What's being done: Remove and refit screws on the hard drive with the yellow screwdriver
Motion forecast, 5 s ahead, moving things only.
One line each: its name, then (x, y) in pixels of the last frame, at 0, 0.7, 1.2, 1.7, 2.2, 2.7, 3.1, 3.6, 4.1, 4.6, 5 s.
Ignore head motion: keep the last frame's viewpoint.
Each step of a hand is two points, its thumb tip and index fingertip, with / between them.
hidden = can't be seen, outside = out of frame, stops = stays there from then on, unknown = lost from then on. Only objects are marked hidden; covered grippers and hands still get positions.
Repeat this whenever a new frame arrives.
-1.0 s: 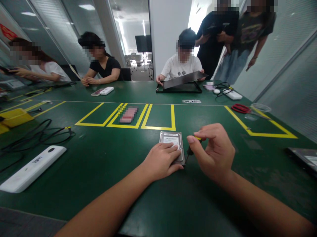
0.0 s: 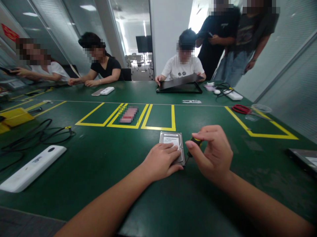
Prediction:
right hand: (189, 142)/(194, 137) (193, 141)/(193, 135) (192, 140)/(193, 135) (189, 142)/(195, 137) (192, 142)/(194, 136) (200, 141)/(193, 136) (192, 141)/(194, 136) (190, 140)/(193, 136) (199, 143)/(190, 135) (194, 145)/(190, 136) (195, 145)/(189, 136)

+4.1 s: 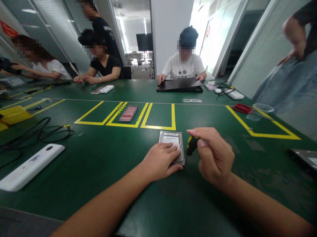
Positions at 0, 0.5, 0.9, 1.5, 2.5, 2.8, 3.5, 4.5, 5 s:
right hand: (200, 143)/(190, 134) (195, 145)/(190, 136) (195, 145)/(189, 135) (198, 144)/(189, 135) (188, 143)/(190, 135) (197, 143)/(193, 136) (189, 142)/(193, 136) (198, 144)/(189, 135) (196, 144)/(192, 136)

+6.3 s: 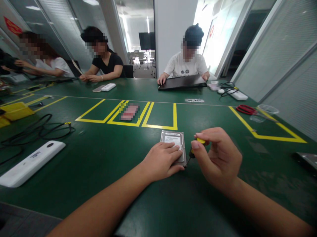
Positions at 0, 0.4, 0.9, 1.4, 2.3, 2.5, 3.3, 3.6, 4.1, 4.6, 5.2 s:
yellow and black screwdriver: (193, 151) (193, 152) (193, 152) (193, 151) (204, 147) (203, 143) (201, 136) (200, 136) (200, 135) (199, 134) (200, 130)
silver hard drive with white label: (174, 147) (174, 147) (174, 147) (174, 147) (173, 148) (174, 148) (173, 148) (173, 147) (173, 147) (175, 151) (183, 164)
left hand: (185, 170)/(185, 155) (185, 169)/(183, 156) (185, 169)/(185, 156) (185, 169)/(184, 155) (185, 169)/(183, 155) (185, 170)/(184, 155) (185, 169)/(184, 155) (183, 169)/(184, 154) (180, 169)/(178, 148) (186, 175)/(179, 153) (195, 191)/(189, 169)

